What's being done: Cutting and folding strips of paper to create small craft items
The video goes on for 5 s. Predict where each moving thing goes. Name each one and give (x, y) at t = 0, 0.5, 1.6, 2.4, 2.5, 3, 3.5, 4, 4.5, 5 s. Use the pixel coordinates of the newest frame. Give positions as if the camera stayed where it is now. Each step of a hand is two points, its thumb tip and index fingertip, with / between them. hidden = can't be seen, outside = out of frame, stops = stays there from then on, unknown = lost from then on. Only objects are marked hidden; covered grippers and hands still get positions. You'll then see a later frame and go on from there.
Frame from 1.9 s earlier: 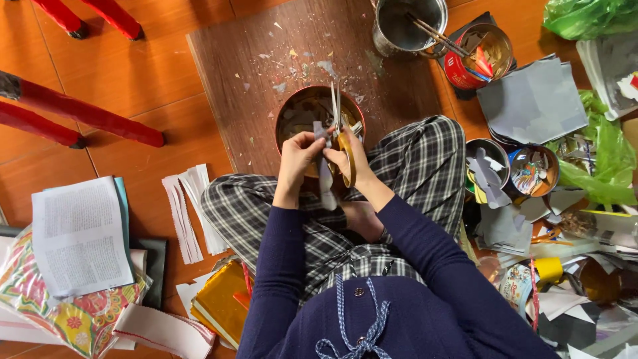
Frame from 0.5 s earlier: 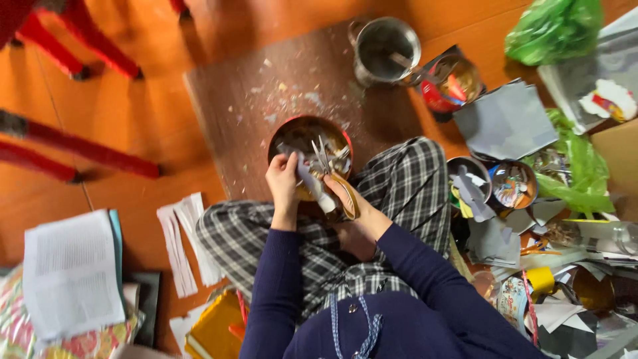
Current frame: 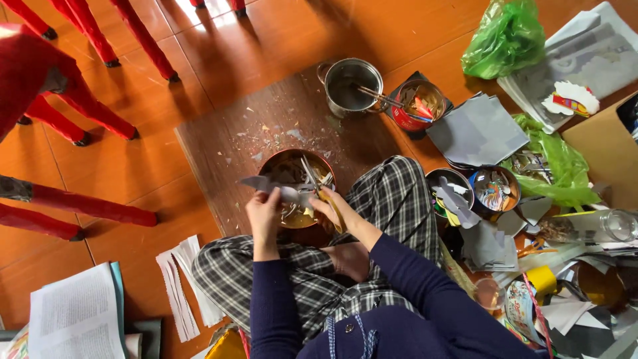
yellow-handled scissors: (321, 191) (308, 214) (307, 208) (311, 207) (308, 208) (306, 207) (308, 207) (308, 208) (328, 185) (320, 174)
grey scalloped paper strip: (280, 190) (259, 186) (274, 186) (277, 181) (283, 181) (300, 186) (289, 183) (288, 186) (285, 182) (306, 171)
left hand: (280, 188)/(275, 189) (257, 185)/(254, 189) (283, 187)/(277, 186) (263, 183)/(260, 184) (271, 184)/(267, 185) (290, 186)/(286, 188) (283, 185)/(282, 190) (283, 186)/(281, 190) (275, 183)/(275, 178) (312, 201)/(309, 198)
right hand: (308, 206)/(308, 197) (304, 215)/(305, 218) (296, 217)/(299, 202) (308, 216)/(305, 204) (304, 215)/(303, 203) (300, 213)/(300, 208) (300, 225)/(302, 196) (302, 216)/(303, 209) (315, 196)/(317, 172) (305, 187)/(313, 172)

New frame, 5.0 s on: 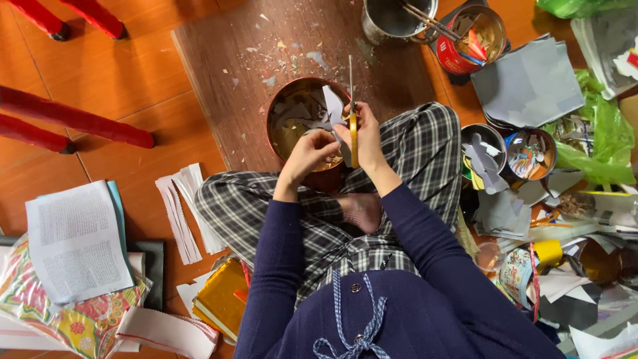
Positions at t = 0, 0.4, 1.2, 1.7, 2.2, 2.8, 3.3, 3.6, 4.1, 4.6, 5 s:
yellow-handled scissors: (353, 115) (350, 116) (331, 130) (337, 117) (489, 135) (365, 111) (536, 78) (595, 64) (595, 86) (482, 84) (438, 88)
grey scalloped paper strip: (334, 108) (337, 104) (327, 104) (332, 89) (492, 124) (484, 145) stops
large round red tin with gold interior and paper scraps: (311, 123) (311, 123) (311, 123) (311, 123) (311, 123) (324, 118) (511, 16) (615, 1) (631, 43) (585, 74) (585, 74)
left hand: (339, 145)/(335, 140) (337, 148)/(336, 144) (328, 143)/(329, 139) (301, 139)/(298, 125) (276, 130)/(248, 118) (285, 143)/(278, 127) (410, 145)/(411, 123) (422, 169)/(438, 156) (413, 162)/(428, 150) (419, 167)/(434, 154) (419, 169)/(434, 155)
right hand: (333, 128)/(345, 111) (334, 123)/(349, 110) (325, 133)/(334, 116) (348, 125)/(356, 104) (496, 144)/(499, 129) (380, 131)/(385, 102) (543, 74)/(556, 71) (610, 50)/(630, 63) (606, 76)/(611, 86) (511, 94)/(514, 75) (460, 98)/(455, 87)

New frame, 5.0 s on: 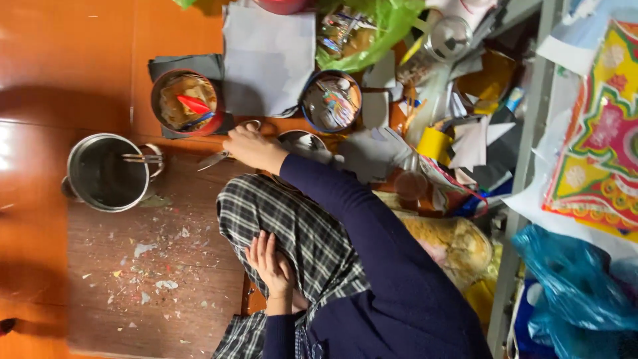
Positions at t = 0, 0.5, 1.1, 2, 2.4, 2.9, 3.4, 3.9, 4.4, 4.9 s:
long yellow and white paper strip with zigzag edges: (435, 145) (435, 145) (435, 145) (435, 145) (435, 145) (494, 188) (322, 311) (252, 342) (255, 342) (254, 334)
left hand: (276, 255)/(271, 236) (243, 253)/(248, 248) (256, 267)/(268, 270) (250, 269)/(268, 273) (251, 271)/(265, 272) (250, 263)/(262, 266) outside/(247, 332) outside outside/(181, 357) outside/(176, 354)
right hand: (241, 151)/(229, 151) (279, 232)/(270, 221) (399, 223)/(406, 221) (473, 176)/(469, 169) (473, 179)/(475, 176) (529, 179)/(524, 167) outside outside/(240, 353) (286, 315)/(272, 315) (352, 190)/(355, 174)

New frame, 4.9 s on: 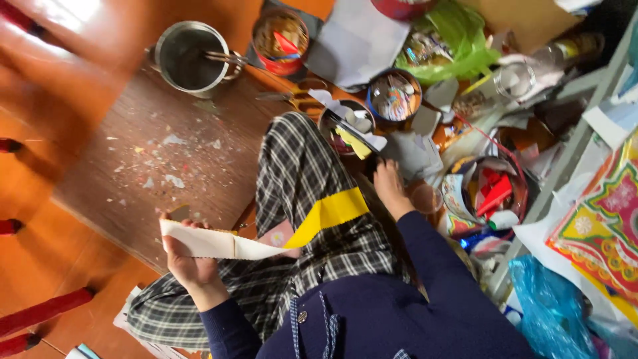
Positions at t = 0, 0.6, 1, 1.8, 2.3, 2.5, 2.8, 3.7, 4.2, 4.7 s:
long yellow and white paper strip with zigzag edges: (234, 245) (215, 244) (178, 244) (156, 254) (182, 240) (203, 222) (205, 227) (191, 253) (187, 257) (178, 248)
black-handled pinking shears: (373, 162) (397, 181) (376, 156) (200, 170) stops
left hand: (163, 237)/(169, 215) (135, 254)/(148, 235) (112, 270)/(108, 251) (104, 276)/(113, 246) (149, 239)/(155, 219) (169, 231)/(198, 223) (193, 250)/(145, 224) (166, 259)/(185, 241) (170, 256)/(176, 244) (161, 255)/(161, 240)
right hand: (373, 169)/(380, 160) (393, 190)/(399, 168) (377, 177)/(373, 153) (199, 201)/(188, 201) (197, 240)/(183, 246) (186, 219)/(184, 222) (178, 222)/(174, 222) (194, 230)/(194, 234) (207, 268)/(182, 257) (200, 231)/(185, 215)

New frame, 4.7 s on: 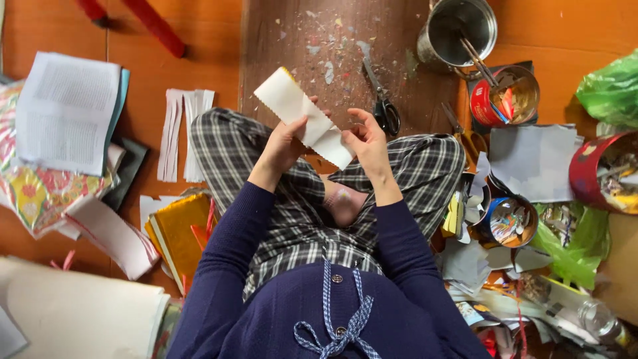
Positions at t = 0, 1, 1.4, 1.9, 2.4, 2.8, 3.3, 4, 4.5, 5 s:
long yellow and white paper strip with zigzag edges: (303, 118) (298, 52) (314, 74) (320, 82) (325, 84) (312, 83) (310, 79) (310, 99) (324, 108) (335, 101)
black-handled pinking shears: (382, 98) (325, 130) (325, 121) (329, 122) (335, 118) (335, 119) (397, 96) (407, 83) stops
small square of yellow and white paper: hidden hidden hidden hidden hidden (365, 80) (365, 80) (416, 95) (515, 170) (495, 149)
left hand: (311, 113)/(316, 102) (305, 42)/(301, 60) (327, 70)/(321, 81) (330, 90)/(320, 80) (339, 90)/(331, 87) (338, 85)/(330, 94) (326, 82)/(320, 81) (322, 111)/(315, 106) (334, 121)/(324, 122) (350, 122)/(342, 104)
right hand: (341, 132)/(348, 110) (310, 145)/(320, 128) (305, 134)/(321, 117) (311, 129)/(324, 117) (314, 124)/(333, 112) (316, 122)/(332, 111) (386, 115)/(397, 98) (408, 102)/(419, 93) (507, 171)/(509, 170) (366, 118)/(364, 112)

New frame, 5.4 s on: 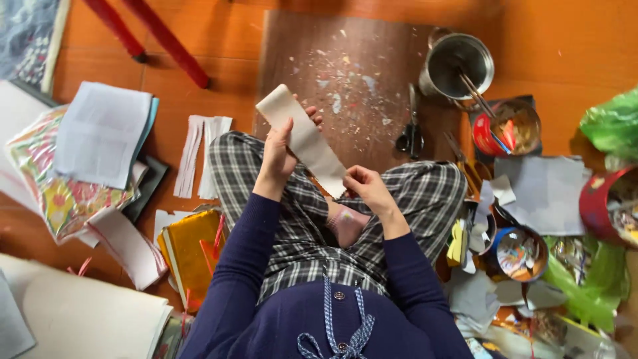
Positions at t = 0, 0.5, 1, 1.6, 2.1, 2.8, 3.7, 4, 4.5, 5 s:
long yellow and white paper strip with zigzag edges: (302, 138) (298, 146) (298, 151) (298, 152) (286, 128) (301, 118) (308, 156) (302, 162) (325, 168) (313, 170)
black-handled pinking shears: (413, 125) (413, 125) (413, 125) (413, 125) (413, 125) (396, 111) (342, 195) (331, 195) (368, 149) (317, 216)
left hand: (293, 115)/(299, 104) (266, 111)/(293, 113) (266, 117)/(269, 107) (274, 121)/(273, 110) (285, 115)/(287, 106) (308, 117)/(301, 99) (309, 163)/(324, 138) (304, 167)/(312, 153) (326, 176)/(337, 151) (314, 138)/(338, 158)
right hand: (342, 179)/(343, 179) (338, 182)/(339, 187) (338, 176)/(346, 188) (335, 176)/(341, 189) (372, 154)/(372, 153) (380, 128)/(399, 105) (373, 231)/(320, 196) (346, 221)/(316, 198) (337, 177)/(357, 143) (317, 220)/(313, 200)

